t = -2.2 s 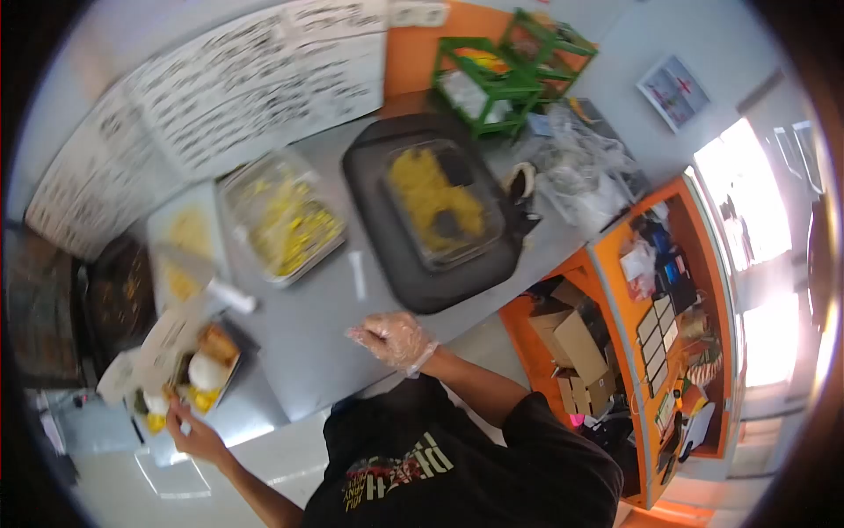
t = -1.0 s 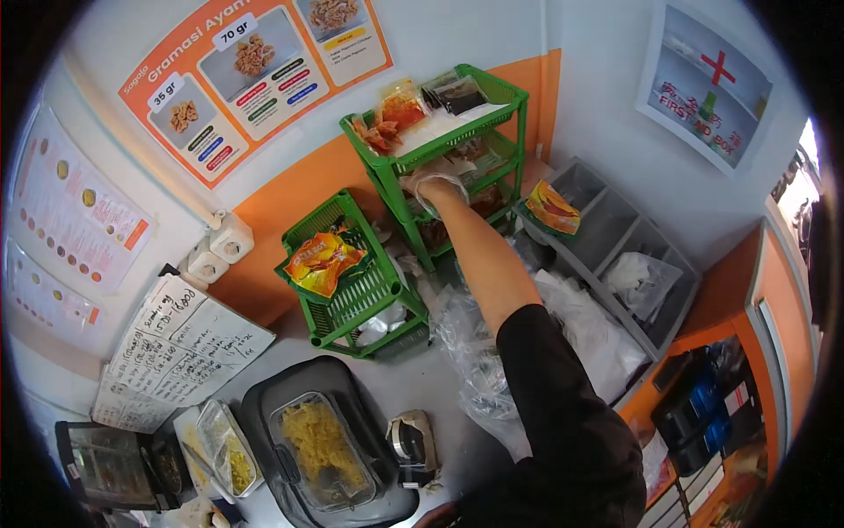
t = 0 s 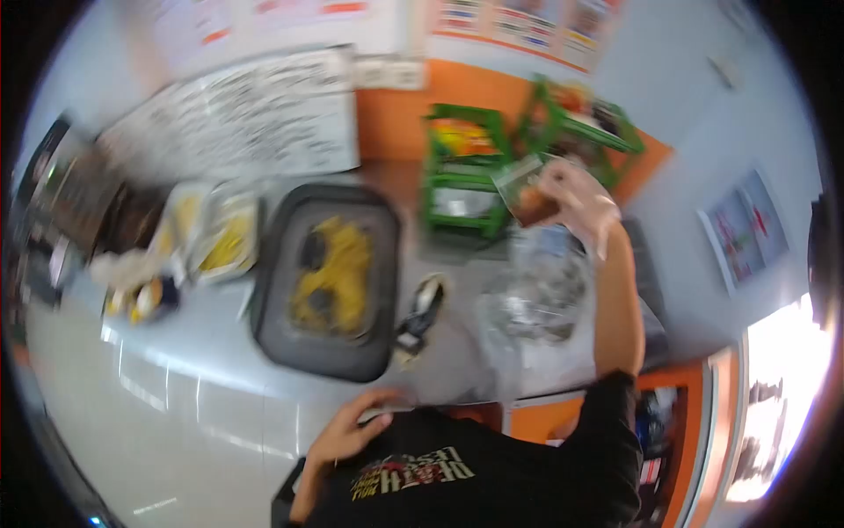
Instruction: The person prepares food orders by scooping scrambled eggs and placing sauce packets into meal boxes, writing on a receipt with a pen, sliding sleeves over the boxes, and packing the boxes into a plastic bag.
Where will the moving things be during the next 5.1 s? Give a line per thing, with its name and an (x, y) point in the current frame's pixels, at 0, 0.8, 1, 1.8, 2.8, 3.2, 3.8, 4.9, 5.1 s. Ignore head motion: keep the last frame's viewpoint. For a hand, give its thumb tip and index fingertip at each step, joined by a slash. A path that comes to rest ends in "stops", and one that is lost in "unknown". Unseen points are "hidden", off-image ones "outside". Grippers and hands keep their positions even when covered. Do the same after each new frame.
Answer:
clear sauce packet: (525, 191) (130, 405) (108, 357) (103, 285) (96, 283) hidden hidden hidden hidden
white paper receipt: hidden hidden hidden hidden hidden hidden (60, 153) (85, 317) (114, 364)
left hand: (391, 421)/(396, 389) (132, 407)/(130, 400) (109, 360)/(108, 353) (102, 283)/(103, 280) (83, 318)/(77, 307) (92, 320)/(93, 317) (67, 283)/(67, 282) (87, 276)/(86, 269) (92, 309)/(93, 302)
right hand: (541, 186)/(542, 182) (132, 412)/(118, 394) (108, 358)/(106, 347) (104, 282)/(103, 282) (81, 299)/(84, 299) (92, 320)/(95, 318) (64, 284)/(72, 282) (68, 328)/(71, 326) (103, 370)/(107, 369)

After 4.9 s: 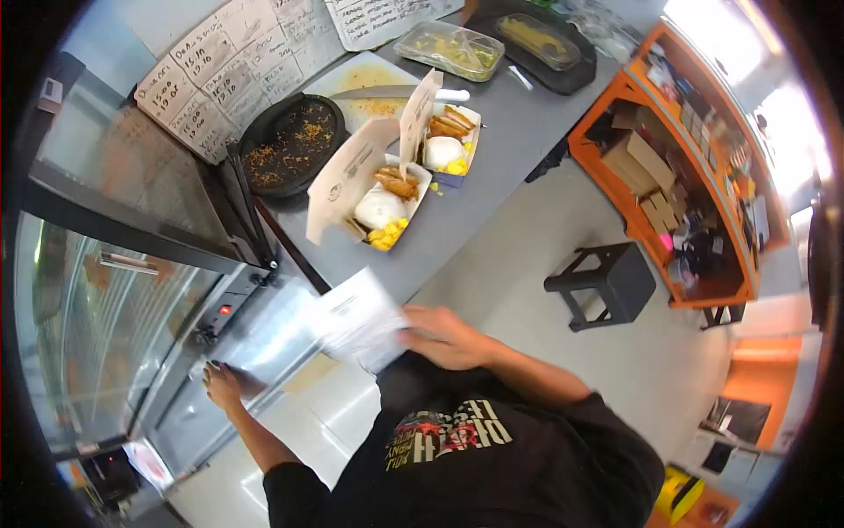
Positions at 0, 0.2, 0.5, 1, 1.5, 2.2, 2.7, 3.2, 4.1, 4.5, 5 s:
white paper receipt: (359, 319) (484, 280) (528, 197) (501, 148) (515, 146) (501, 123) stops
black pen: hidden hidden hidden hidden (457, 118) (528, 110) stops
left hand: (223, 364)/(208, 364) (298, 363)/(283, 362) (503, 197)/(515, 180) (593, 85)/(591, 72) (525, 146)/(494, 133) (515, 125)/(486, 112) (518, 125)/(484, 115) (524, 123)/(486, 110) unknown
right hand: (398, 339)/(389, 333) (511, 279)/(507, 277) (537, 173)/(537, 173) (520, 134)/(520, 131) (475, 117)/(472, 113) (514, 120)/(516, 114) stops

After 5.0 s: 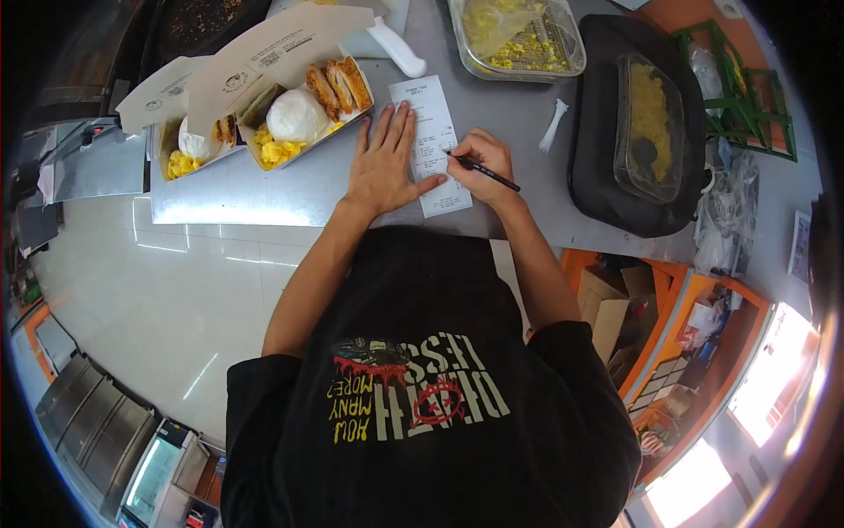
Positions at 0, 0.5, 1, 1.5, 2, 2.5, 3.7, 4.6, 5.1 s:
black pen: (481, 170) (485, 168) (483, 171) (486, 192) (477, 171) (470, 165) (487, 188) (475, 187) (486, 194)
right hand: (451, 160)/(458, 155) (456, 156)/(464, 153) (452, 160)/(459, 156) (454, 177)/(463, 174) (446, 156)/(454, 154) (441, 153)/(444, 150) (449, 174)/(458, 171) (445, 175)/(448, 173) (456, 178)/(463, 175)

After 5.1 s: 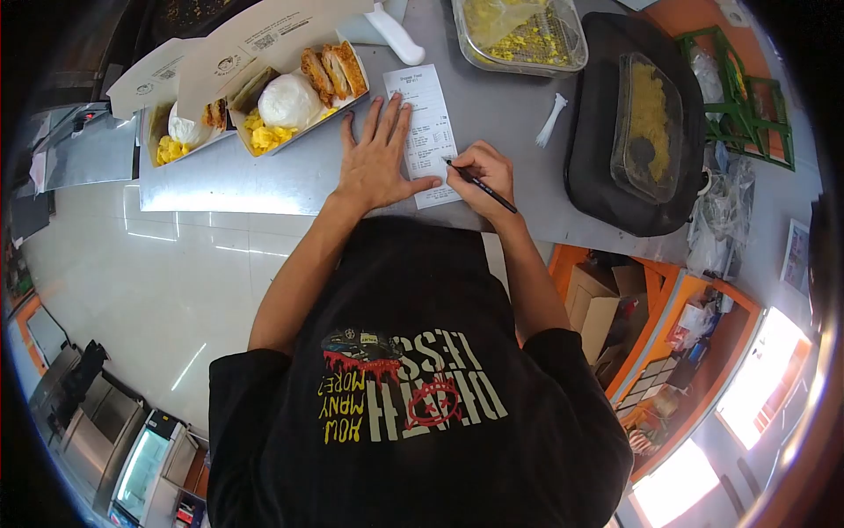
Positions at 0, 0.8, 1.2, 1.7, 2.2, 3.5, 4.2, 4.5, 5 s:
orange meal box: (293, 91) (293, 91) (293, 91) (293, 91) (293, 91) (293, 91) (283, 103) (291, 112) (315, 115)
black pen: (481, 186) (482, 186) (486, 187) (490, 187) (478, 179) (465, 110) (458, 85) (458, 85) (494, 92)
right hand: (451, 169)/(458, 167) (450, 172)/(457, 169) (455, 171)/(460, 169) (457, 166)/(464, 164) (446, 174)/(455, 168) (472, 136)/(482, 118) (370, 53)/(404, 15) (369, 82)/(368, 66) (501, 112)/(509, 93)

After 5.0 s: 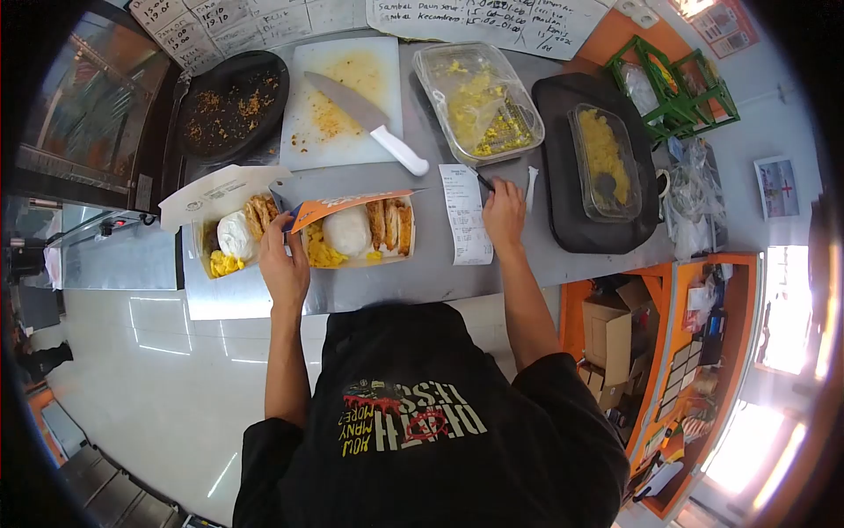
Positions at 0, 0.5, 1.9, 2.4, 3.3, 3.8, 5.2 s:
orange meal box: (356, 227) (355, 229) (361, 238) (361, 242) (358, 244) (361, 240) (377, 232)
black pen: (485, 183) (461, 195) stops
left hand: (291, 232)/(288, 217) (296, 237)/(289, 220) (321, 258)/(308, 224) (320, 244)/(314, 231) (323, 255)/(309, 221) (350, 276)/(344, 224) (357, 273)/(380, 252)
right hand: (492, 196)/(494, 179) (480, 201)/(479, 183) (414, 251)/(416, 218) (402, 239)/(409, 215) (381, 246)/(406, 203) (386, 277)/(374, 224) (629, 231)/(635, 226)

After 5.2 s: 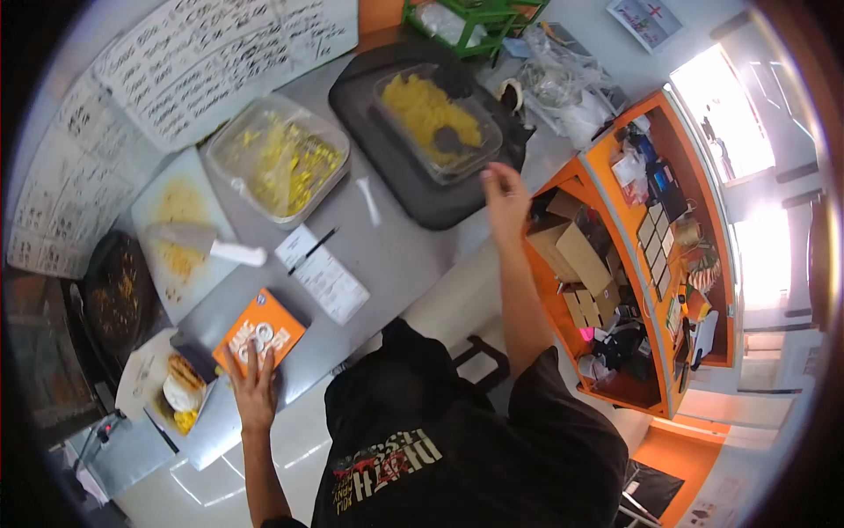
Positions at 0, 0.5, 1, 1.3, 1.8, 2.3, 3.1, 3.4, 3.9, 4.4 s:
piece of clear tape: hidden hidden (527, 138) (479, 185) (324, 340) (275, 359) (277, 358) (281, 358) hidden hidden
left hand: (269, 374)/(270, 350) (269, 373)/(264, 351) (266, 375)/(263, 351) (268, 378)/(267, 358) (274, 372)/(268, 351) (269, 372)/(256, 358) (272, 373)/(267, 357) (272, 373)/(265, 360) (216, 395)/(197, 388) (163, 428)/(158, 427)
right hand: (484, 174)/(490, 164) (524, 117)/(520, 123) (528, 138)/(523, 138) (541, 152)/(541, 143) (326, 344)/(321, 339) (283, 361)/(293, 342) (286, 359)/(301, 351) (291, 351)/(306, 350) (247, 354)/(246, 334) (199, 389)/(183, 378)

